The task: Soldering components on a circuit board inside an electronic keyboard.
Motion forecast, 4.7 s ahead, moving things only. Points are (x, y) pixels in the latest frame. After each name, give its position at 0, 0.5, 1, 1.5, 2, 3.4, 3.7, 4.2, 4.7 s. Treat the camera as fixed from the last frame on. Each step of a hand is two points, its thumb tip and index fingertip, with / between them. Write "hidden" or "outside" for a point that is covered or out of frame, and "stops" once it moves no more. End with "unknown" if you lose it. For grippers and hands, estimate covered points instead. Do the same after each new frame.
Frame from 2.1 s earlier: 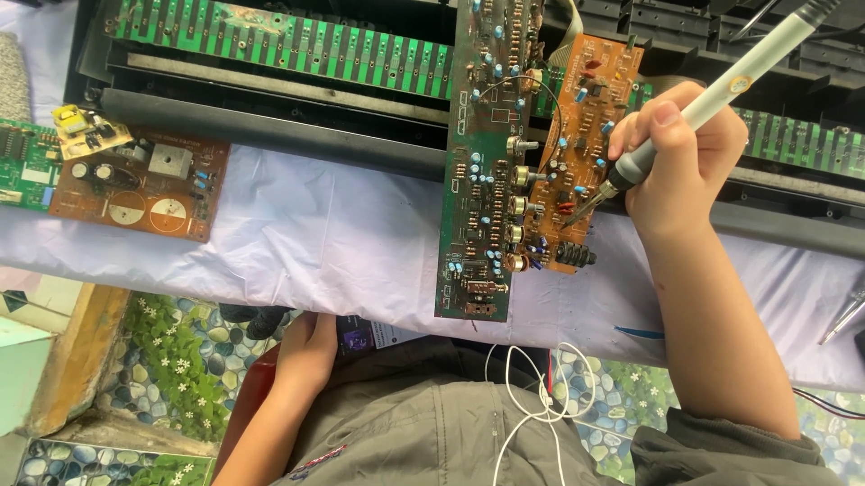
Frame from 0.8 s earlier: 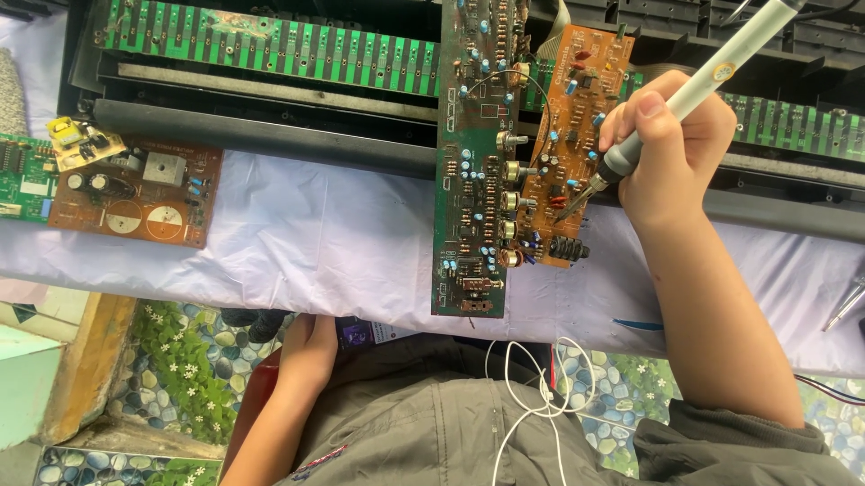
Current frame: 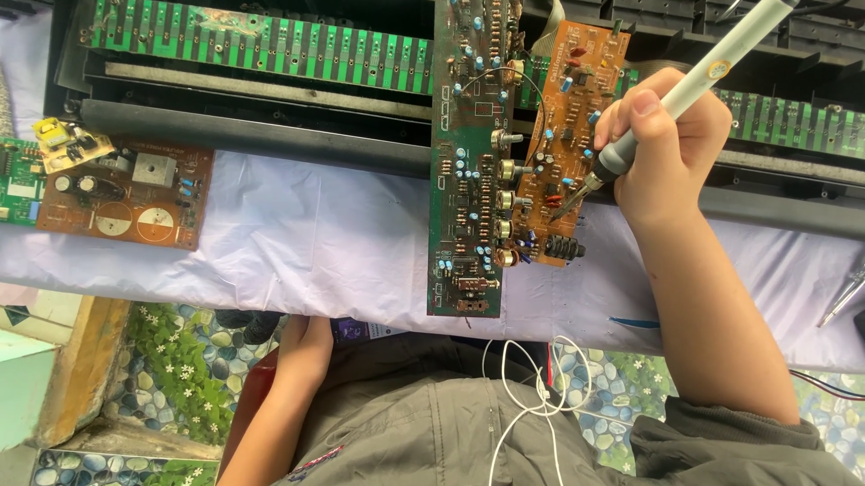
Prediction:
left hand: (320, 293)/(333, 301) (321, 291)/(335, 305) (320, 292)/(335, 310) (320, 293)/(335, 316) (319, 297)/(334, 326) (354, 332)/(354, 315) (364, 325)/(364, 307) (383, 324)/(395, 300) (362, 341)/(382, 333)

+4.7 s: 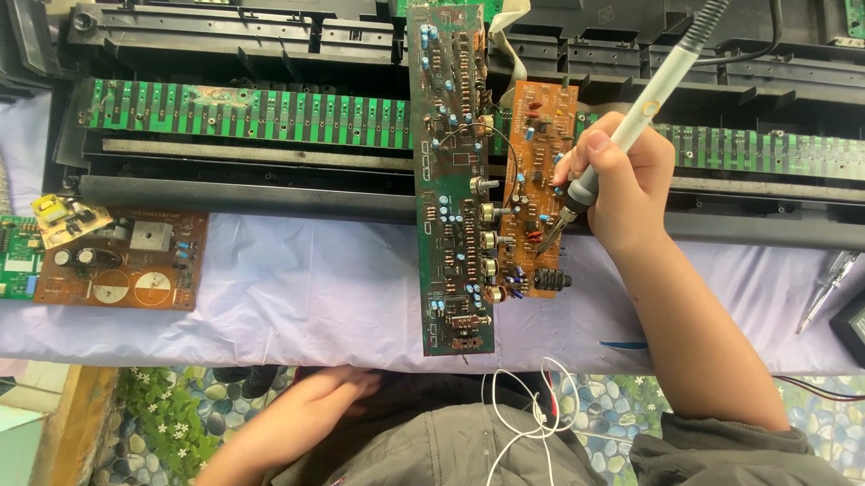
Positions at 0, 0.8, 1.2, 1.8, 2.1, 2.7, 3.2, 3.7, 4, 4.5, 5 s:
grey and white soldering iron: (627, 135) (632, 117) (728, 115) (699, 139) (676, 132) (691, 147) (706, 149) (681, 153) (680, 153) (688, 143) (722, 130)
left hand: (361, 386)/(380, 375) (518, 84)/(534, 76) (531, 105)/(519, 99) (523, 102)/(514, 99) (521, 102)/(515, 100) (524, 103)/(510, 97) stops
right hand: (592, 136)/(582, 169) (600, 123)/(585, 166) (733, 100)/(675, 116) (691, 122)/(655, 130) (648, 129)/(628, 129) (640, 140)/(653, 135) (652, 128)/(664, 130) (628, 132)/(644, 135) (629, 129)/(644, 136) (636, 117)/(643, 127) (684, 104)/(681, 126)

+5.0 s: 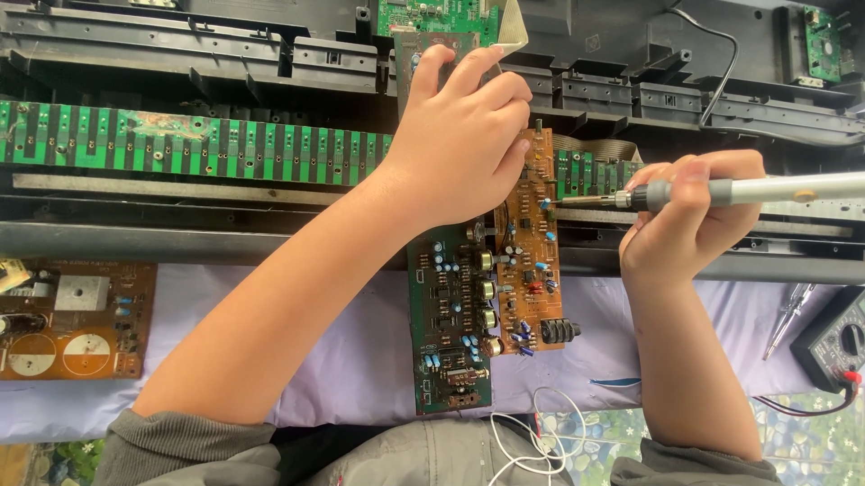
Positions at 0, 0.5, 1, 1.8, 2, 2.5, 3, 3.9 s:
grey and white soldering iron: (730, 192) (724, 196) (693, 221) (699, 210) (692, 210) (656, 211) (663, 220) (664, 222)
right hand: (693, 162)/(685, 181) (674, 180)/(678, 191) (635, 217)/(640, 235) (644, 210)/(644, 215) (638, 219)/(643, 236) (600, 236)/(604, 242) (602, 237)/(593, 251) (600, 235)/(590, 235)

